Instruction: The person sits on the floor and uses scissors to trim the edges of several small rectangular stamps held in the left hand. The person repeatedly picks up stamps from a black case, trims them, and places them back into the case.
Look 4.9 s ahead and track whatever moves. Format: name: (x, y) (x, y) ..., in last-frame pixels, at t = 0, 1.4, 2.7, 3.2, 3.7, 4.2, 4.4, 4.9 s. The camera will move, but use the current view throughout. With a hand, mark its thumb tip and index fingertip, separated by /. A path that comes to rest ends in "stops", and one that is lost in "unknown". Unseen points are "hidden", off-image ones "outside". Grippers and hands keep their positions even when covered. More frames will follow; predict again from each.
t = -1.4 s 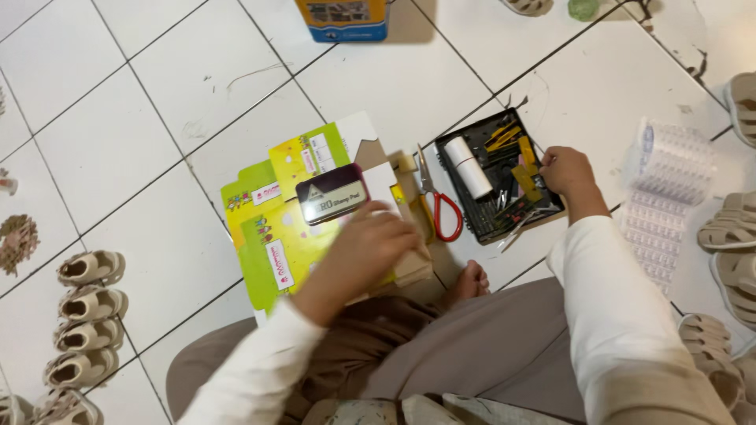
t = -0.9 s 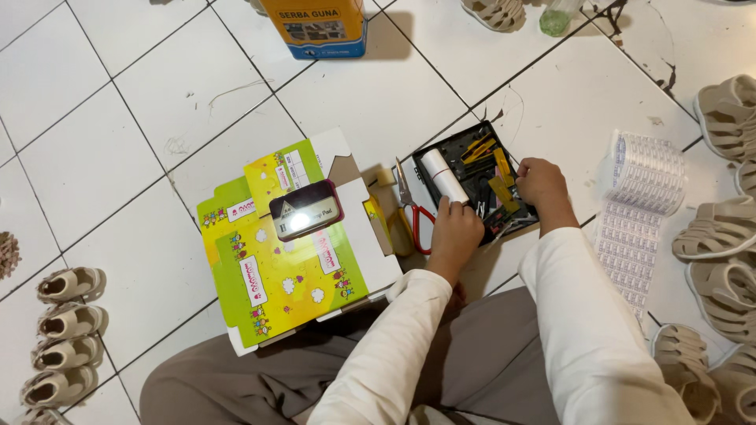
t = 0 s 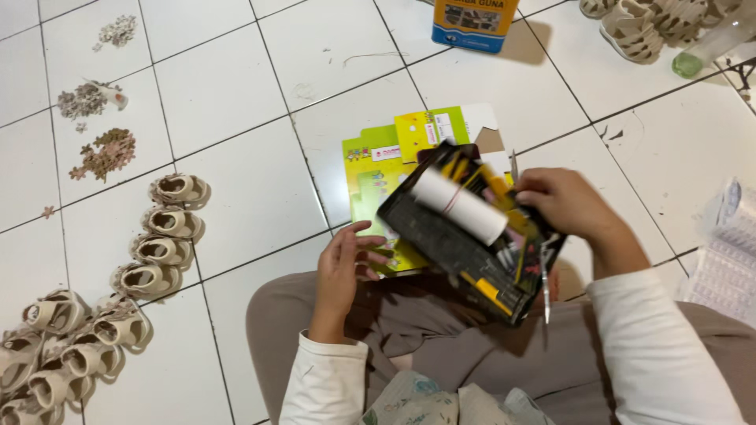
black plastic case: (470, 231) (415, 236) (439, 244) stops
white paper roll: (459, 207) (459, 207) (459, 207) (459, 207) (459, 207) (417, 258) (431, 280) (431, 272)
yellow stamp with black type: (461, 169) (461, 169) (461, 169) (461, 169) (461, 169) (438, 205) (475, 212) (510, 241)
stack of flat green-yellow cartons: (413, 183) (423, 176) (424, 180) (443, 195) (451, 193) stops
left hand: (348, 236)/(368, 229) (348, 249)/(345, 228) (344, 188)/(362, 187) (362, 196)/(392, 209) (376, 236)/(368, 212) (407, 275)/(407, 244) (412, 295)/(420, 264) (419, 280)/(420, 262)
right hand: (513, 197)/(512, 189) (508, 212)/(511, 180) (516, 176)/(493, 177) (513, 205)/(487, 216) (546, 210)/(549, 191) (443, 212)/(442, 195) (474, 202)/(475, 196) (517, 241)/(515, 221)

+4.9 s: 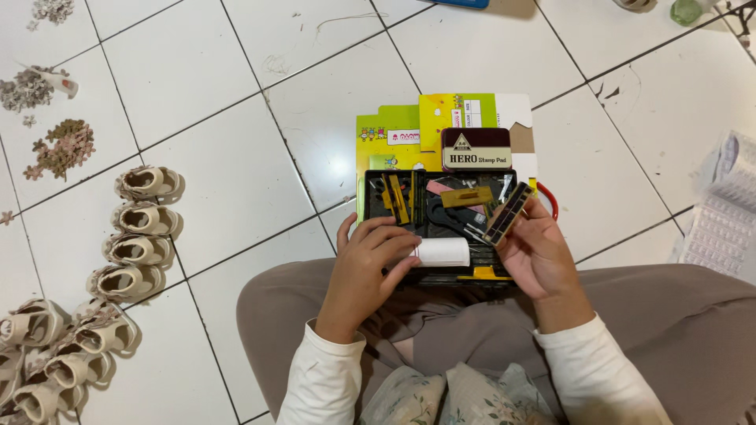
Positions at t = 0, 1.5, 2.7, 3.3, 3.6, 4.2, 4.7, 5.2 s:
yellow stamp with black type: (508, 213) (506, 185) (510, 179) (477, 242) (432, 235) (318, 193) (304, 191) (321, 189)
narrow yellow stamp: (387, 197) (387, 197) (394, 216) (446, 274) (422, 263) (332, 206) (328, 199) (337, 198)
yellow rectangular stamp: (467, 196) (467, 196) (467, 196) (467, 196) (467, 196) (438, 191) (385, 205) (389, 208)
left hand: (415, 261)/(416, 242) (386, 213)/(381, 185) (395, 230)/(391, 219) (446, 276)/(449, 259) (415, 267)/(415, 254) (342, 212)/(340, 203) (335, 205)/(335, 197) (344, 204)/(344, 195)
right hand: (517, 213)/(513, 192) (510, 191)/(515, 186) (503, 200)/(511, 192) (469, 263)/(471, 255) (456, 254)/(453, 242) (458, 192)/(454, 179) (401, 208)/(386, 201) (435, 196)/(431, 183)

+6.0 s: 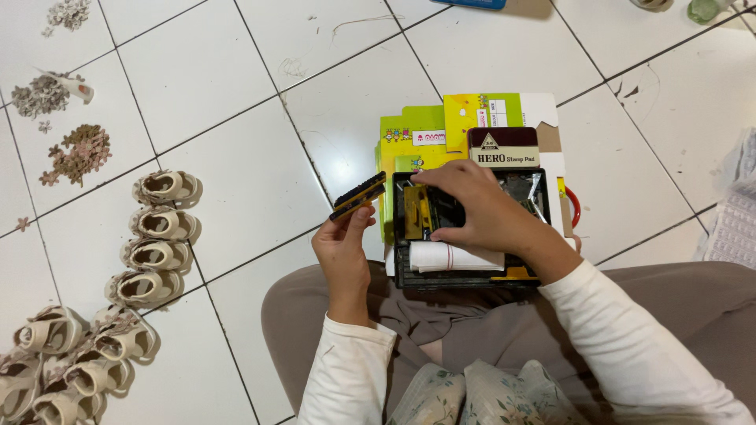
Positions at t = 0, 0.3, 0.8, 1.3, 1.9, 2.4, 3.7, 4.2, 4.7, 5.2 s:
white paper roll: (456, 256) (456, 256) (456, 256) (456, 256) (456, 256) (456, 256) (456, 256) (508, 213) (518, 213) (518, 213)
black-handled snips: (482, 220) (482, 220) (482, 220) hidden hidden (477, 212) (529, 226) (543, 226) (541, 286) (470, 291)
yellow stamp with black type: (359, 191) (354, 193) (355, 194) (372, 196) (370, 194) (374, 193) (375, 205) (371, 203) stops
narrow yellow stamp: (357, 203) (353, 206) (351, 206) (370, 208) (368, 206) (371, 205) (371, 216) (367, 214) stops
yellow rectangular stamp: hidden hidden (525, 228) (457, 191) (438, 201) (451, 203) stops
bright yellow stamp holder: (516, 274) (516, 274) (516, 274) (516, 274) (516, 274) (516, 274) (516, 274) (516, 274) (512, 276) (435, 270)
left hand: (363, 208)/(362, 200) (357, 209)/(357, 202) (358, 211)/(357, 201) (375, 211)/(375, 204) (374, 211)/(374, 202) (376, 212)/(376, 204) (378, 222)/(375, 213) (375, 219)/(371, 209) (374, 215)/(370, 205) (377, 213)/(375, 203)
right hand: (434, 242)/(414, 179) (487, 207)/(486, 153) (523, 254)/(545, 247) (465, 207)/(475, 211) (427, 223)/(450, 227) (453, 202)/(457, 197) (512, 255)/(499, 211) (516, 241)/(520, 210) (536, 287)/(529, 280) (469, 286)/(455, 275)

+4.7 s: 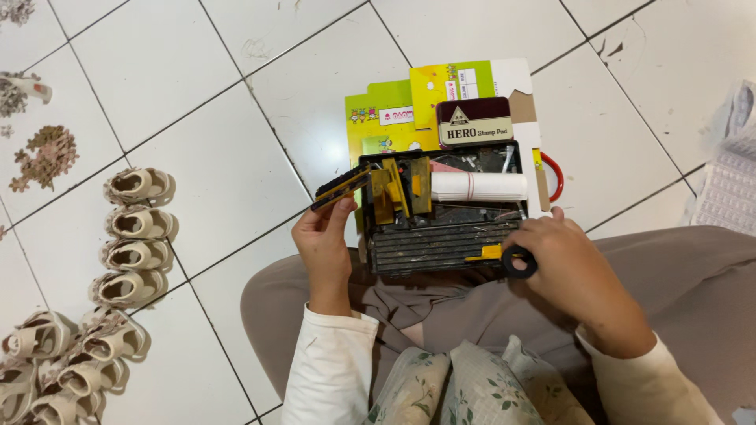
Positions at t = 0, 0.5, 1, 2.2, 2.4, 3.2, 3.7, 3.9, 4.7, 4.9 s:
black-handled snips: (519, 261) (451, 270) (413, 190) (435, 177) (475, 175) (436, 243) (417, 231) (408, 228) (408, 243) (411, 246)
narrow yellow stamp: (339, 196) (342, 194) (341, 189) (343, 189) (356, 202) (342, 190) stops
bright yellow stamp holder: (490, 253) (412, 251) stops
left hand: (347, 199)/(343, 189) (349, 197)/(348, 187) (347, 195)/(345, 185) (350, 198)/(348, 186) (363, 207)/(359, 194) (346, 198)/(344, 187) stops
right hand: (517, 262)/(510, 255) (449, 265)/(434, 255) (406, 189)/(412, 176) (415, 182)/(427, 171) (442, 185)/(446, 178) (438, 239)/(417, 227) (419, 233)/(408, 212) (417, 219)/(410, 213) (404, 243)/(399, 228) (407, 245)/(398, 229)

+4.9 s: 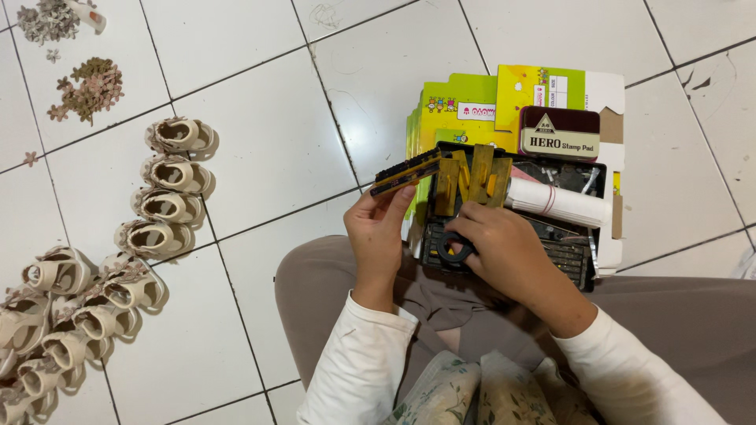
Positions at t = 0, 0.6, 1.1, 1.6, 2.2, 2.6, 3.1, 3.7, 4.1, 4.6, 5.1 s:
black-handled snips: (455, 248) (545, 230) (499, 238) (491, 236) (492, 231) (489, 229) (479, 224) (482, 221) (496, 222) (529, 218) (584, 230)
yellow stamp with black type: (408, 166) (405, 168) (405, 169) (404, 169) (405, 169) (405, 169) (406, 169) (413, 173) (425, 182) (433, 190) (461, 213)
narrow yellow stamp: (405, 179) (403, 181) (403, 183) (402, 183) (403, 183) (403, 182) (403, 183) (416, 188) (428, 198) (435, 206) (459, 229)
left hand: (410, 190)/(408, 178) (408, 190)/(406, 178) (408, 192)/(404, 179) (408, 192)/(406, 180) (408, 191)/(406, 179) (409, 192)/(407, 180) (409, 191)/(407, 179) (419, 195)/(413, 179) (428, 201)/(424, 183) (436, 207)/(431, 185) (460, 229)/(456, 206)
right hand: (456, 247)/(451, 229) (526, 239)/(517, 216) (480, 253)/(481, 230) (472, 247)/(471, 226) (472, 244)/(475, 221) (473, 244)/(468, 221) (468, 242)/(457, 220) (468, 241)/(461, 218) (479, 240)/(474, 217) (502, 232)/(504, 209) (529, 230)/(551, 210)

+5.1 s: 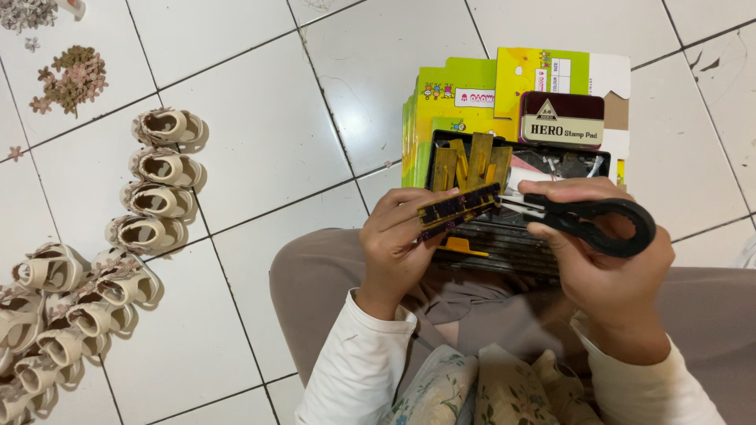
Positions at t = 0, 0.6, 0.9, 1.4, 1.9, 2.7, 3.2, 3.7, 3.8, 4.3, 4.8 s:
white paper roll: (532, 179) (532, 179) (532, 179) (532, 179) (532, 179) (555, 195) (465, 237) (475, 244) stops
black-handled snips: (587, 221) (568, 215) (562, 200) (629, 201) (628, 186) (589, 208) (488, 258) (650, 209) (633, 215) (585, 242) (588, 245)
yellow stamp with black type: (458, 204) (456, 203) (461, 208) (451, 209) (405, 177) (386, 176) (392, 185) (428, 206) (427, 205) (423, 206) (420, 204)
narrow yellow stamp: (457, 221) (455, 218) (460, 222) (449, 226) (407, 193) (386, 192) (393, 201) (428, 221) (425, 221) (421, 222) (418, 221)
left hand: (458, 220)/(454, 198) (455, 216)/(452, 198) (449, 217)/(452, 203) (450, 219)/(447, 204) (413, 198)/(407, 184) (395, 198)/(387, 183) (400, 205)/(393, 188) (436, 222)/(433, 210) (434, 221)/(430, 208) (428, 221)/(425, 209) (426, 220)/(423, 208)
right hand: (529, 222)/(552, 200) (514, 219)/(536, 190) (515, 214)/(530, 182) (570, 201)/(610, 168) (594, 186)/(592, 183) (550, 229)/(561, 194) (472, 270)/(480, 226) (621, 198)/(619, 185) (603, 212)/(605, 197) (582, 244)/(566, 227) (587, 247)/(565, 227)

